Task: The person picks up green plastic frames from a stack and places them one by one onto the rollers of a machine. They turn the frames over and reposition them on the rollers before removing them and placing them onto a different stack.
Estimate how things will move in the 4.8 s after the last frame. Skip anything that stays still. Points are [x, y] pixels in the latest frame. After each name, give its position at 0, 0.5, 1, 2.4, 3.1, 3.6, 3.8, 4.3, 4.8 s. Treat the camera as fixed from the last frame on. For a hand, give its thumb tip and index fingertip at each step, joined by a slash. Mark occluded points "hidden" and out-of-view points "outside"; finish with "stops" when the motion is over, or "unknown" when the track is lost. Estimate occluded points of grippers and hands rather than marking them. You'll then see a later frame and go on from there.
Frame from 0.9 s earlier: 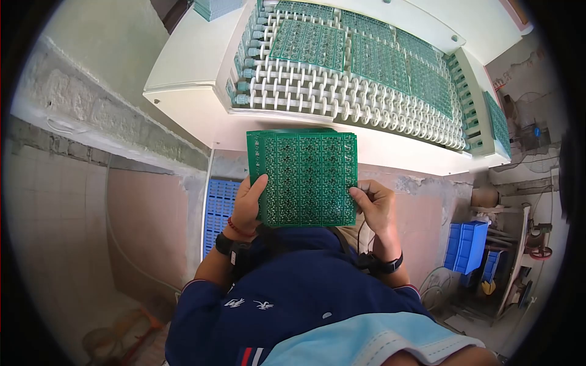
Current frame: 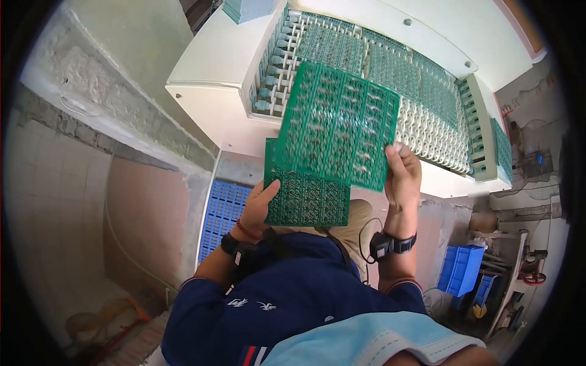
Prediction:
stack of green circuit boards: [308, 195] [307, 184] [317, 186] [321, 190] [328, 184] [324, 187] [328, 187] [322, 194] [320, 185]
green circuit board panel: [339, 126] [370, 109] [444, 139] [456, 95] stops
green circuit board panel: hidden hidden hidden hidden hidden [355, 193] [361, 190] [373, 124] [341, 99]
left hand: [275, 182]/[290, 178] [275, 182]/[288, 177] [284, 182]/[299, 178] [280, 181]/[303, 178] [291, 180]/[308, 175] [290, 182]/[306, 176] [287, 180]/[305, 177] [281, 176]/[304, 174] [282, 176]/[303, 175]
right hand: [391, 142]/[383, 142] [404, 123]/[402, 128] [466, 156]/[467, 156] [387, 185]/[392, 174] [366, 209]/[369, 201] [366, 211]/[365, 213] [376, 209]/[371, 208] [386, 143]/[381, 145] [365, 118]/[364, 122]

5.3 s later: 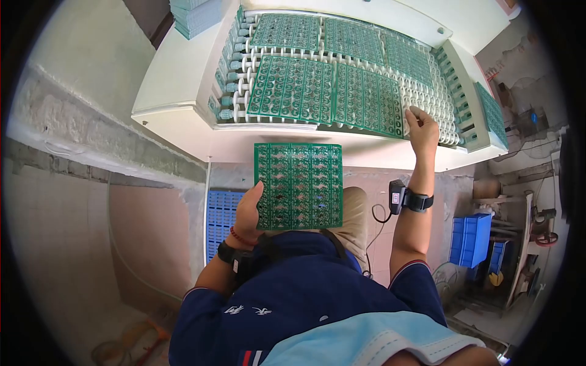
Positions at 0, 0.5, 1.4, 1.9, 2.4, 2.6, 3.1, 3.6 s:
stack of green circuit boards: [299, 186] [297, 189] [299, 179] [302, 179] [310, 169] [320, 159] [325, 150] [306, 110]
green circuit board panel: [291, 89] [287, 77] [296, 50] stops
green circuit board panel: [368, 99] [398, 49] stops
green circuit board panel: hidden hidden [310, 177] [403, 109] [440, 76] stops
green circuit board panel: hidden hidden hidden hidden hidden hidden [331, 150] [375, 117]
left hand: [260, 183]/[282, 178] [258, 186]/[281, 181] [263, 185]/[277, 175] [268, 183]/[283, 176] [261, 166]/[288, 161] [275, 156]/[301, 151] [286, 157]/[300, 149] [275, 97]/[255, 69]
right hand: [407, 113]/[409, 109] [307, 126]/[316, 100] [341, 185]/[359, 155] [429, 123]/[436, 108] [434, 106]/[438, 100] [376, 171]/[371, 162] [368, 172]/[376, 159] [399, 133]/[417, 123]

